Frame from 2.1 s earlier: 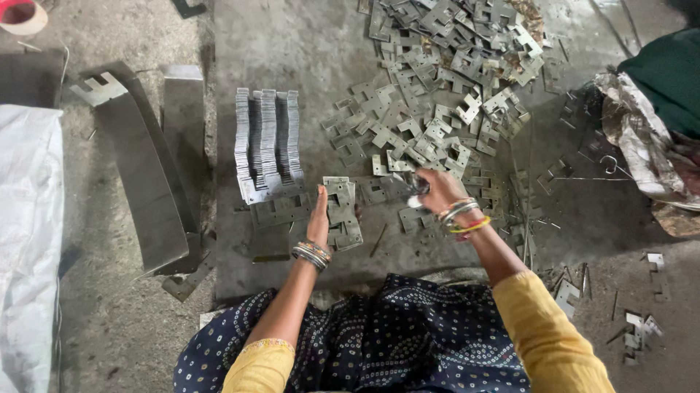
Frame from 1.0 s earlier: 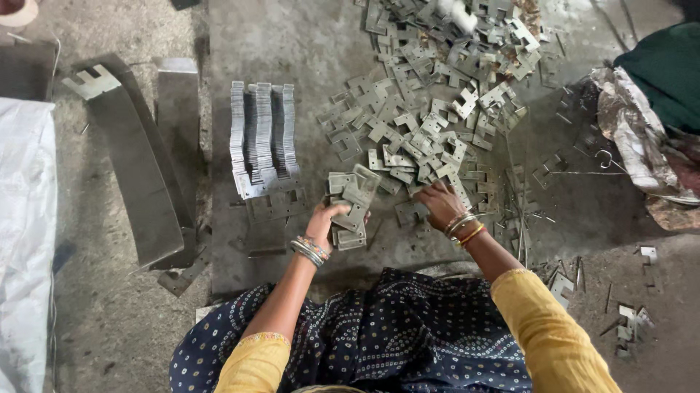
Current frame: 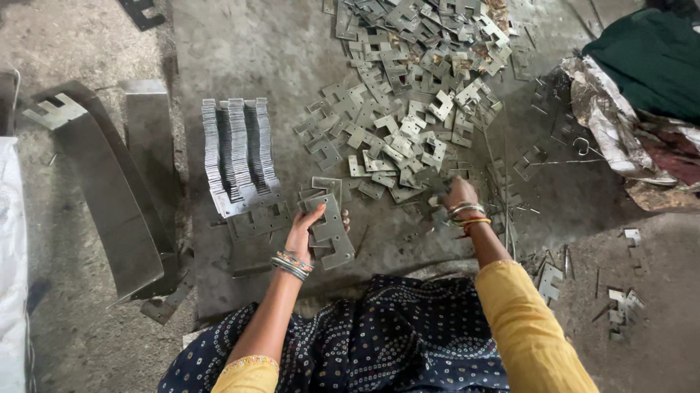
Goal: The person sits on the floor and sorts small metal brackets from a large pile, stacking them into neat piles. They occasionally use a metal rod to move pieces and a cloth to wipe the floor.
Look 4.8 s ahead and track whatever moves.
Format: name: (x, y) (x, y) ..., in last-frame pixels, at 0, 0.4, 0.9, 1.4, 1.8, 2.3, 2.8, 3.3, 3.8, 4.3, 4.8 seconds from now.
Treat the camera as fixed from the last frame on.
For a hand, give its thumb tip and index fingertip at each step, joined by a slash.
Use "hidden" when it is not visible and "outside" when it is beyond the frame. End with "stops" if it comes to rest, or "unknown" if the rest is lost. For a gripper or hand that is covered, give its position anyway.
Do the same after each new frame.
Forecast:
bunch of E-shaped metal plates: (328, 224) (328, 219) (322, 230) (318, 221) (322, 223) (320, 225) (319, 221) (320, 225) (307, 234) (311, 231) (325, 231)
left hand: (323, 206)/(332, 202) (323, 206)/(323, 203) (295, 194)/(330, 208) (314, 198)/(321, 200) (307, 199)/(328, 203) (305, 197)/(332, 206) (296, 201)/(304, 200) (303, 202)/(311, 195) (293, 218)/(303, 213) (277, 207)/(286, 204) (296, 208)/(314, 208)
right hand: (440, 196)/(451, 184) (406, 196)/(396, 187) (398, 140)/(413, 144) (395, 185)/(397, 171) (383, 180)/(408, 167) (393, 176)/(399, 156) (380, 188)/(373, 174) (375, 163)/(379, 147) (349, 144)/(352, 132) (421, 151)/(410, 136) (385, 182)/(379, 171)

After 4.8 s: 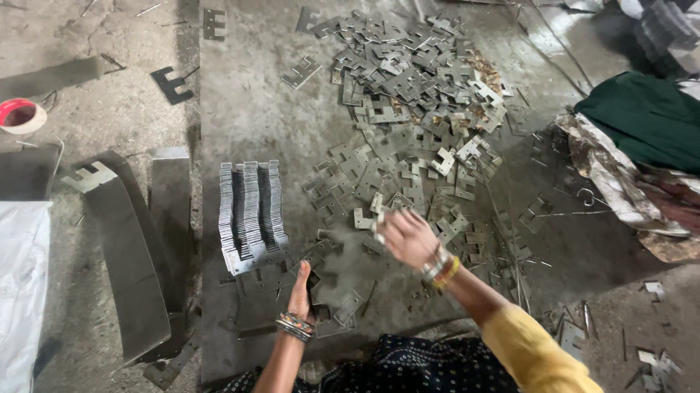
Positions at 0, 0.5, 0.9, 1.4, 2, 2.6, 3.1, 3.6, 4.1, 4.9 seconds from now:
bunch of E-shaped metal plates: (331, 286) (329, 284) (324, 288) (326, 281) (328, 281) (321, 278) (318, 281) (321, 286) (317, 277) (309, 288)
left hand: (302, 264)/(320, 262) (309, 257)/(330, 260) (296, 266)/(307, 262) (297, 262)/(329, 264) (301, 263)/(322, 261) (294, 264)/(317, 261) (293, 265)/(325, 263) (295, 264)/(316, 263) (295, 268)/(318, 263) (278, 270)/(306, 267)
right hand: (390, 235)/(383, 225) (394, 248)/(390, 229) (384, 214)/(389, 211) (394, 240)/(366, 228) (383, 235)/(380, 217) (373, 236)/(368, 215) (430, 230)/(424, 215) (420, 245)/(407, 231) (372, 243)/(363, 233) (382, 229)/(361, 210)

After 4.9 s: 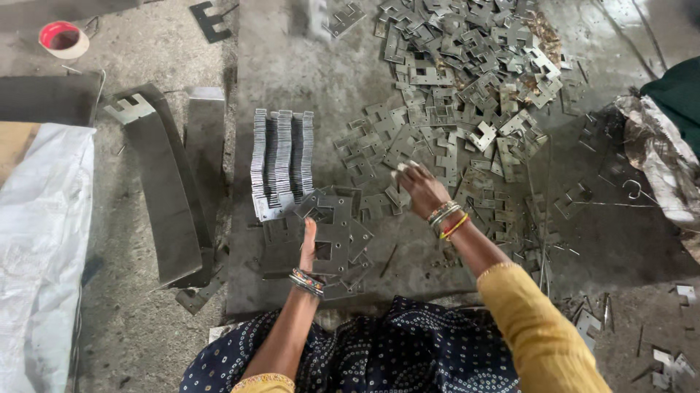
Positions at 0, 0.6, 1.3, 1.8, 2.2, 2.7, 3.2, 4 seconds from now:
bunch of E-shaped metal plates: (334, 240) (338, 237) (249, 252) (216, 257) (307, 231) (306, 237) (302, 192) (300, 203)
long stacked row of metal plates: (282, 162) (282, 162) (282, 162) (290, 160) (294, 155) (294, 155) (298, 141) (293, 156)
left hand: (306, 218)/(333, 220) (313, 219)/(338, 216) (210, 247)/(253, 230) (190, 245)/(220, 236) (298, 254)/(293, 226) (290, 267)/(286, 216) (287, 214)/(247, 158) (276, 174)/(237, 160)
right hand: (413, 193)/(394, 170) (386, 185)/(383, 184) (320, 226)/(316, 213) (303, 210)/(305, 177) (314, 250)/(329, 191) (325, 256)/(329, 208) (315, 209)/(344, 164) (316, 218)/(332, 168)

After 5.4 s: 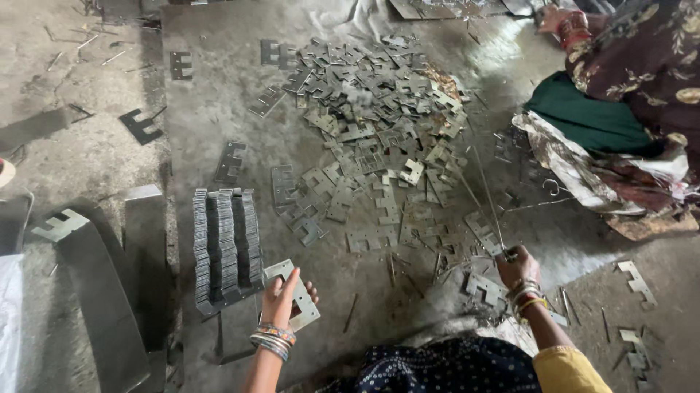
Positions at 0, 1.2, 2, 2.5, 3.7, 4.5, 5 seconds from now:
small bunch of shiny E-shaped plates: (293, 295) (299, 280) (294, 277) (293, 273) (291, 262) (291, 266) (294, 268)
bent metal rod: (483, 202) (439, 203) (412, 117) (417, 110) (396, 226) (353, 101) (362, 119)
left hand: (296, 272)/(295, 277) (305, 259)/(304, 264) (303, 258)/(305, 264) (302, 252)/(303, 257) (299, 242)/(298, 246) (297, 247)/(300, 249) (301, 246)/(301, 253)
right hand: (495, 253)/(506, 251) (464, 245)/(471, 221) (421, 152)/(431, 148) (426, 145)/(434, 140) (435, 273)/(440, 257) (366, 143)/(371, 139) (382, 171)/(385, 158)

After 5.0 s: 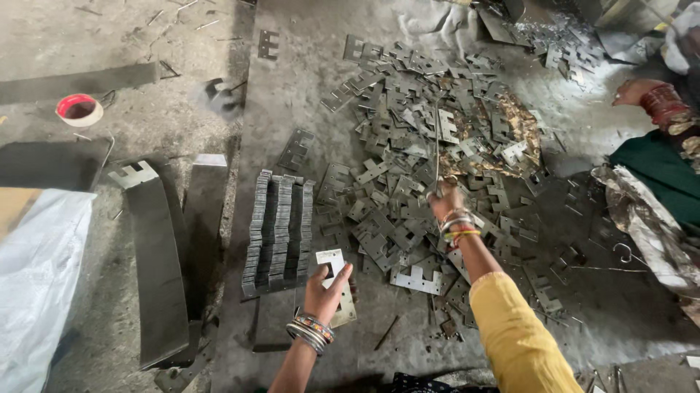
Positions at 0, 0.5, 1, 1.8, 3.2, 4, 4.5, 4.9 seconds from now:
small bunch of shiny E-shaped plates: (337, 287) (337, 286) (341, 302) (342, 312) (296, 359) (336, 321) (356, 263) hidden
bent metal rod: (436, 147) (456, 207) (497, 234) (534, 219) (588, 391) (622, 350) (574, 273) (535, 164)
left hand: (349, 266)/(345, 273) (349, 265)/(346, 268) (354, 282)/(348, 280) (356, 294)/(350, 290) (312, 343)/(305, 330) (330, 359)/(326, 308) (346, 269)/(360, 261) (371, 253)/(371, 232)
right hand: (434, 200)/(439, 187) (466, 272)/(471, 252) (502, 289)/(510, 273) (531, 279)/(545, 263) outside outside (621, 370)/(619, 339) (532, 209)/(545, 204)

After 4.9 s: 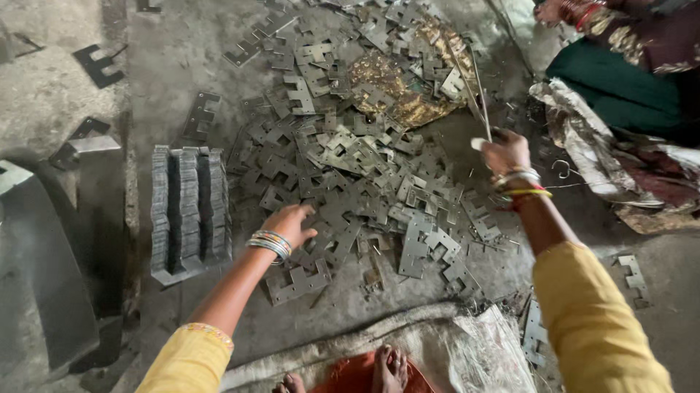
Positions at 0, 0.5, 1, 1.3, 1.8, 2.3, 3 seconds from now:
bent metal rod: (474, 93) (440, 83) (465, 160) (474, 106) (467, 139) (454, 99) (498, 156)
brown and gold patterned cloth: (410, 82) (410, 82) (410, 82) (410, 82) (410, 82) (401, 92) (405, 89)
left hand: (315, 234)/(311, 211) (351, 231)/(350, 211) (371, 184)/(365, 171) (381, 152)/(374, 146) (370, 173)/(362, 173) (404, 157)/(402, 145) (399, 115)/(397, 109)
right hand: (477, 145)/(492, 134) (433, 117)/(441, 122) (477, 204)/(480, 189) (475, 159)/(489, 135) (474, 189)/(480, 173) (467, 163)/(472, 148) (483, 183)/(499, 174)

